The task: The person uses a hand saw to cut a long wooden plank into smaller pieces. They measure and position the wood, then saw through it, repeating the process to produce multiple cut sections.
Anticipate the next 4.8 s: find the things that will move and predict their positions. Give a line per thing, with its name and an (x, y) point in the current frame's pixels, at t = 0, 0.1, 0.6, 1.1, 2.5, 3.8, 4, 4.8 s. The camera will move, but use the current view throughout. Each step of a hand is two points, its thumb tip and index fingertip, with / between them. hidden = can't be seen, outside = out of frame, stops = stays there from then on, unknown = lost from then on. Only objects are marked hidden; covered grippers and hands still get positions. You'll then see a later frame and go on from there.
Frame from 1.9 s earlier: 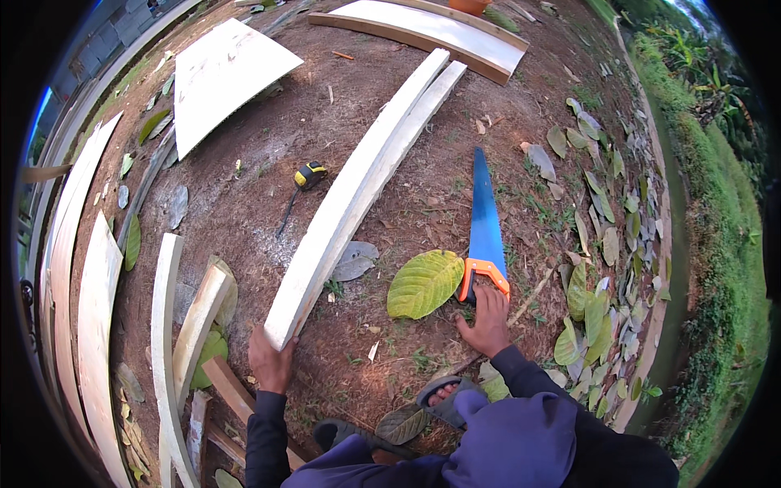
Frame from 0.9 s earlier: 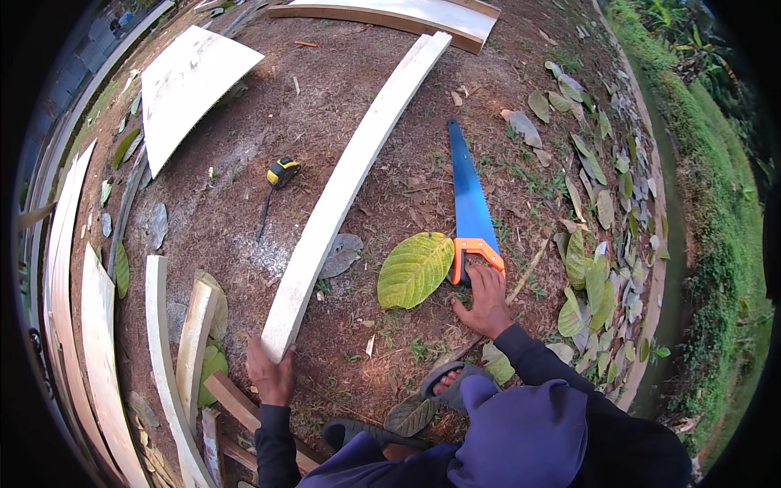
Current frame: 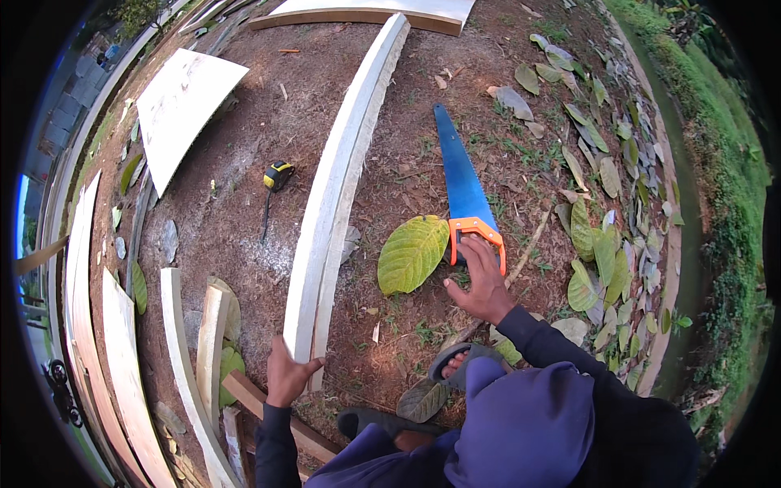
long pale wooden plank: (345, 201) (353, 207) (401, 216) (427, 215) (434, 248) (428, 227) (428, 221) (421, 215)
long wooden plank with brown-stained end: (322, 193) (328, 201) (378, 217) (397, 219) (404, 259) (399, 232) (397, 229) (392, 225)
left hand: (321, 362)/(293, 341) (338, 371)/(317, 347) (423, 374)/(413, 348) (438, 369)/(429, 346) (449, 369)/(437, 343) (438, 370)/(438, 348) (437, 371)/(440, 349) (439, 371)/(445, 350)
right hand: (450, 281)/(460, 245) (435, 285)/(446, 250) (411, 265)/(396, 268) (438, 259)/(428, 260) (429, 271)/(442, 233) (454, 245)/(446, 237) (445, 221)/(439, 220) (409, 208)/(414, 191)

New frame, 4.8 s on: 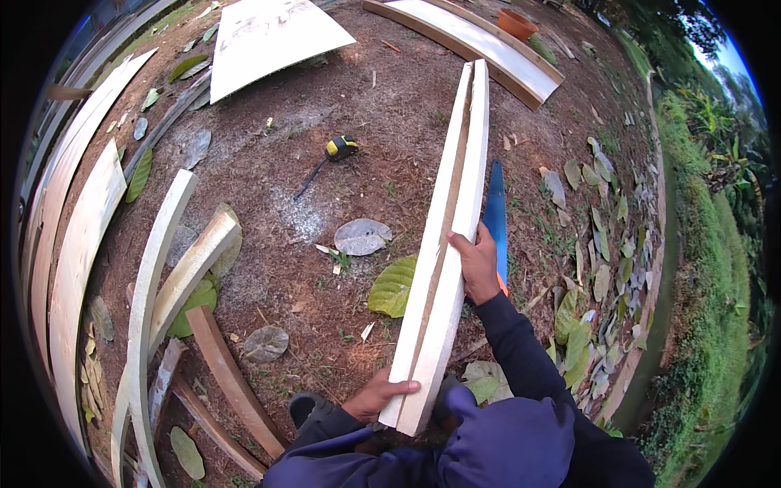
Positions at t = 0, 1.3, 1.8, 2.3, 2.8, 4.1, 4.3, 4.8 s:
long pale wooden plank: (459, 244) (454, 246) (410, 242) (360, 201) (357, 177) (361, 168) stops
long wooden plank with brown-stained end: (431, 242) (428, 243) (402, 229) (373, 213) (369, 195) (358, 207) stops
left hand: (419, 385)/(424, 370) (408, 388)/(421, 371) (342, 366)/(369, 356) (322, 309)/(292, 259) (295, 300)/(275, 260) (305, 251)/(285, 220) (306, 252)/(286, 222) (309, 253)/(290, 226)
right hand: (451, 235)/(458, 222) (451, 234)/(457, 223) (420, 210)/(410, 219) (355, 197)/(352, 210) (357, 219)/(358, 230) (466, 311)/(472, 289) (467, 310)/(472, 289) (469, 308)/(480, 287)

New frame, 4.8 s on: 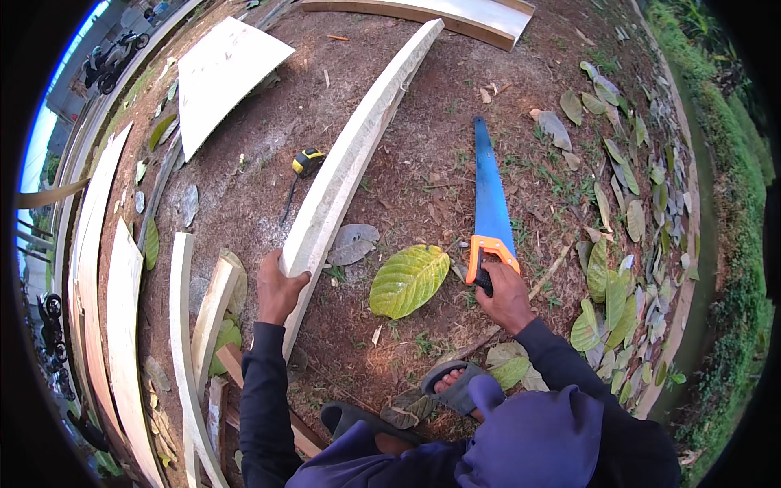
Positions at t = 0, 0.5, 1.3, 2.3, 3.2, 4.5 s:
blue hand saw with orange handle: (492, 210) (515, 214) (515, 213) (514, 212) (487, 205) (341, 270)
long pale wooden plank: (334, 174) (336, 175) (335, 176) (319, 171) (316, 251) (292, 271)
left hand: (304, 275)/(280, 254) (309, 276)/(284, 252) (307, 274)/(285, 252) (283, 259)/(268, 249) (250, 317)/(249, 335) (302, 252)/(287, 252)
right hand: (481, 288)/(486, 265) (511, 265)/(525, 245) (518, 263)/(526, 246) (519, 262)/(527, 244) (533, 270)/(531, 267) (402, 312)/(395, 288)

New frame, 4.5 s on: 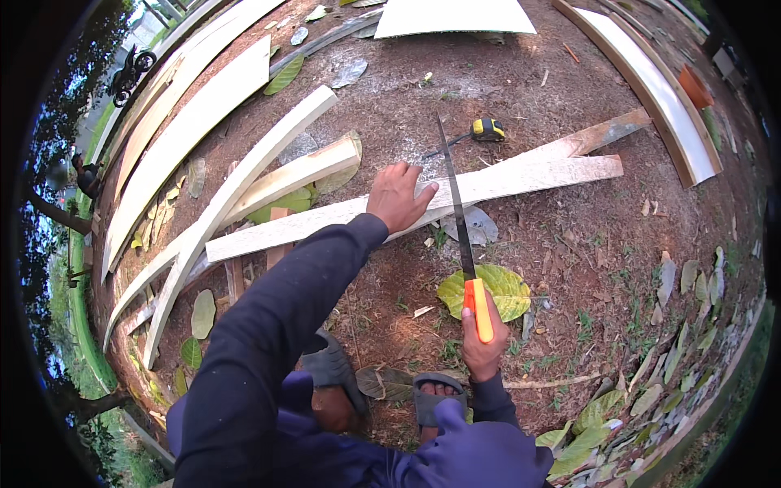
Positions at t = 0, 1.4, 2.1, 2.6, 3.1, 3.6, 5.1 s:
blue hand saw with orange handle: (464, 242) (460, 237) (454, 211) (459, 231) (461, 232) (461, 237) (457, 211)
long pale wooden plank: (409, 199) (423, 203) (430, 198) stops
left hand: (432, 193)/(417, 181) (441, 184)/(425, 188) (439, 183)/(422, 185) (438, 182)/(421, 183) (441, 178)/(417, 186) (444, 176)/(418, 190) (431, 170)/(419, 191)
right hand: (468, 310)/(480, 288) (467, 305)/(482, 279) (453, 263)/(469, 239) (457, 299)/(475, 277) (461, 299)/(479, 276) (461, 297)/(477, 272) (459, 278)/(475, 254)

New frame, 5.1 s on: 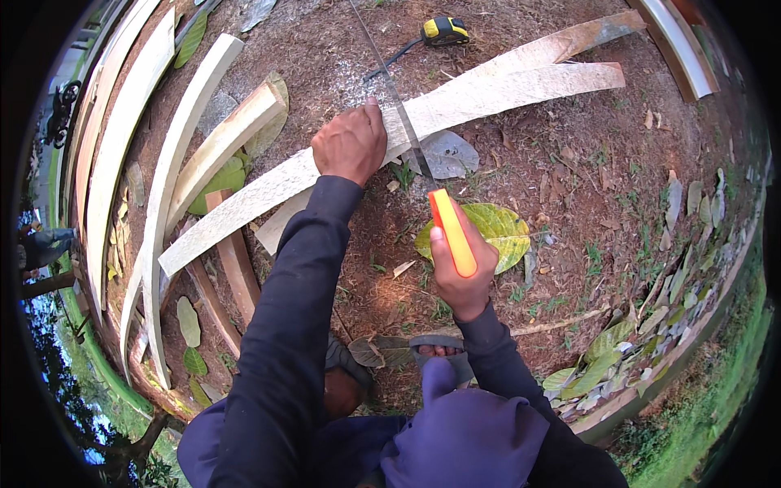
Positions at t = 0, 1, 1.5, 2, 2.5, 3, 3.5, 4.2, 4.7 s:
blue hand saw with orange handle: (415, 149) (414, 164) (430, 212) (415, 148) (406, 117) (421, 188) (439, 217) (424, 201) (513, 131)
right hand: (434, 237)/(449, 203) (433, 249)/(446, 214) (441, 286)/(455, 253) (432, 237)/(446, 203) (420, 202)/(436, 167) (437, 255)/(451, 221) (448, 287)/(461, 254) (444, 274)/(458, 241) (500, 242)/(536, 209)

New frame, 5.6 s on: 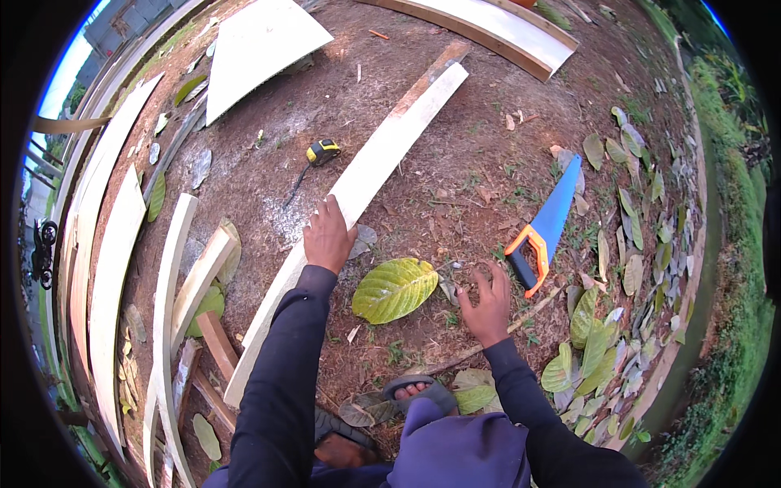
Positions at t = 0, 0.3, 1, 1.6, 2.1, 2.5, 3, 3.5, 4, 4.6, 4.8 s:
long pale wooden plank: (333, 213) (340, 190) (363, 142) (362, 147) (360, 151) (366, 152) (371, 128) (369, 128) (369, 130) (387, 134) (388, 144)
left hand: (352, 228)/(330, 203) (349, 207)/(327, 185) (370, 159)/(348, 147) (370, 160)/(350, 151) (372, 162)/(347, 148) (395, 145)/(360, 126) (395, 126)/(373, 111) (392, 131)/(365, 116) (391, 139)/(356, 119) (389, 155)/(372, 136) (390, 164)/(373, 143)
right hand: (462, 293)/(477, 271) (479, 302)/(493, 281) (477, 305)/(491, 283) (477, 306)/(492, 284) (478, 307)/(492, 285) (482, 317)/(495, 293) (468, 323)/(482, 301) (457, 331)/(469, 311) (460, 336)/(472, 319) (465, 335)/(478, 321) (473, 333)/(486, 321)

